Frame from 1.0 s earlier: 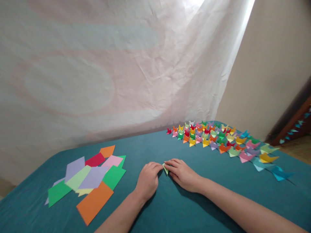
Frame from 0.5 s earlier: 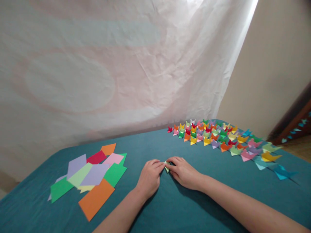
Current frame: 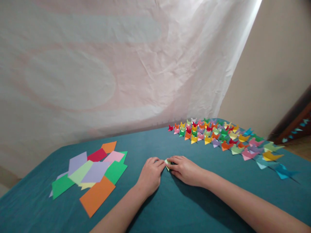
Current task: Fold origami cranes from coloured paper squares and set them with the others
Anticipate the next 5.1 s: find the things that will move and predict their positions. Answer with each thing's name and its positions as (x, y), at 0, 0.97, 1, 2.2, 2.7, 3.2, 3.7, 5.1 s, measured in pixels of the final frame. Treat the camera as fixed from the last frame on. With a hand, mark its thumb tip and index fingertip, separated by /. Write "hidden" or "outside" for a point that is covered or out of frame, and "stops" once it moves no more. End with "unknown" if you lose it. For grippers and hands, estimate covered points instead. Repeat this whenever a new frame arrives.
left hand: (161, 170)/(169, 166) (165, 169)/(168, 169) (166, 170)/(168, 169) (167, 164)/(167, 162) (166, 162)/(166, 155) (166, 163)/(167, 161) (168, 164)/(169, 164) (170, 171)/(171, 164)
right hand: (173, 172)/(165, 167) (175, 166)/(167, 158) (175, 166)/(167, 158) (170, 160)/(168, 162) (171, 158)/(170, 160) (170, 158)/(170, 160) (170, 157)/(171, 158) (171, 160)/(167, 158)

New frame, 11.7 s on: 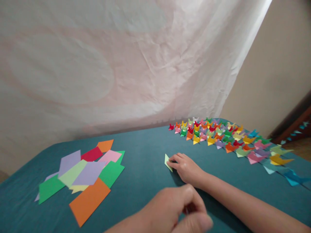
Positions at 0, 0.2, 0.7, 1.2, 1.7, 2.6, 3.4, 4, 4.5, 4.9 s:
right hand: (175, 167)/(167, 166) (174, 168)/(166, 165) (176, 167)/(168, 166) (175, 168)/(169, 167) (177, 167)/(171, 169) (177, 167)/(170, 168) (186, 166)/(173, 171) (180, 165)/(169, 164) stops

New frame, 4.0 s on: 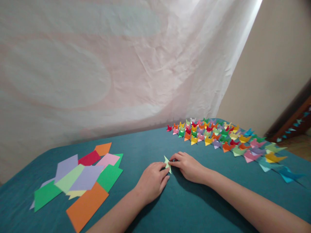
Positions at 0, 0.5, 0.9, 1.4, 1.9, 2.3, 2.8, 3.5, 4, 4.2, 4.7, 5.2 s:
left hand: (169, 177)/(172, 171) (168, 180)/(172, 174) (166, 174)/(170, 168) (167, 170)/(167, 170) (165, 165)/(165, 166) (164, 164)/(164, 166) (164, 163)/(163, 166) (164, 165)/(165, 165) (167, 173)/(168, 166) stops

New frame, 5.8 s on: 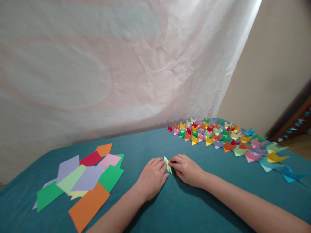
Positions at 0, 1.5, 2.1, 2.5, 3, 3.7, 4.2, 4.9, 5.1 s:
left hand: (169, 175)/(170, 166) (166, 174)/(168, 162) (165, 172)/(168, 161) (166, 174)/(170, 167) (167, 178)/(170, 171) (165, 180)/(171, 175) (164, 177)/(170, 174) (159, 173)/(169, 167) (159, 173)/(168, 167)
right hand: (176, 169)/(168, 167) (175, 168)/(168, 166) (176, 168)/(168, 166) (176, 168)/(168, 167) (175, 168)/(168, 167) (176, 169)/(167, 167) (176, 170)/(167, 168) (181, 174)/(167, 167) (180, 175)/(167, 168)

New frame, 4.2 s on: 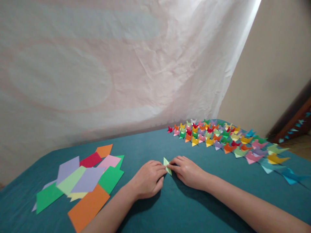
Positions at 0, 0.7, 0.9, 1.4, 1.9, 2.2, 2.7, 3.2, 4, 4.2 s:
left hand: (164, 179)/(170, 176) (159, 175)/(169, 168) (159, 174)/(168, 168) (156, 173)/(169, 163) (156, 173)/(168, 163) (156, 172)/(169, 164) (158, 172)/(169, 163) (161, 173)/(171, 168) (163, 175)/(172, 171) (164, 175)/(172, 171)
right hand: (176, 171)/(167, 169) (181, 176)/(167, 169) (180, 176)/(167, 169) (178, 176)/(166, 169) (180, 179)/(166, 171) (184, 184)/(167, 174) (187, 183)/(168, 176) (192, 179)/(170, 180) (191, 181)/(169, 180) (189, 179)/(169, 180)

